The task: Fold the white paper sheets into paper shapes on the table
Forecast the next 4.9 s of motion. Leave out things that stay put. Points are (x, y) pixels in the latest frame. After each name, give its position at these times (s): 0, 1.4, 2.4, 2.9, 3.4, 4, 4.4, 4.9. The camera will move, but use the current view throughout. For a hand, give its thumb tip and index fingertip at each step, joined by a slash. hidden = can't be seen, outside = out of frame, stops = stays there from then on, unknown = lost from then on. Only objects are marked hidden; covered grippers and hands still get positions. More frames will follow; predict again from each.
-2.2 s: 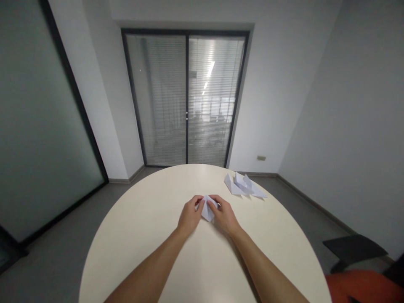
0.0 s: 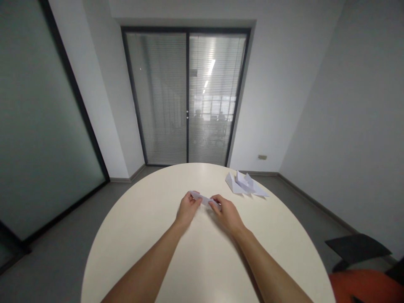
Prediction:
white folded paper boat: (205, 200) (207, 209) (206, 208) (206, 209) (206, 209) (217, 192) (226, 188) (225, 188)
left hand: (202, 198)/(198, 195) (205, 214)/(208, 205) (206, 213)/(200, 201) (201, 211)/(191, 198) (194, 208)/(191, 197) (187, 206)/(189, 196) (190, 207)/(190, 197) (201, 211)/(198, 199)
right hand: (211, 202)/(209, 201) (209, 213)/(209, 202) (213, 213)/(210, 203) (213, 214)/(212, 204) (217, 211)/(212, 207) (229, 198)/(225, 196) (231, 196)/(231, 189) (229, 197)/(230, 188)

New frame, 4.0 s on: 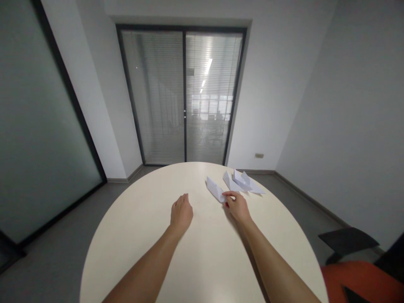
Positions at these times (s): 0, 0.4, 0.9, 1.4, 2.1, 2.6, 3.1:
white folded paper boat: (215, 190) (224, 186) (223, 186) (223, 186) (223, 186) (222, 185) (197, 186)
left hand: (186, 204)/(187, 195) (188, 205)/(189, 196) (199, 209)/(196, 198) (202, 211)/(198, 200) (201, 211)/(198, 200) (203, 210)/(205, 202) (198, 197)/(196, 193)
right hand: (227, 196)/(222, 194) (228, 194)/(229, 187) (227, 195)/(227, 186) (208, 209)/(209, 199) (208, 209)/(209, 199) (225, 199)/(222, 195) (204, 207)/(198, 204)

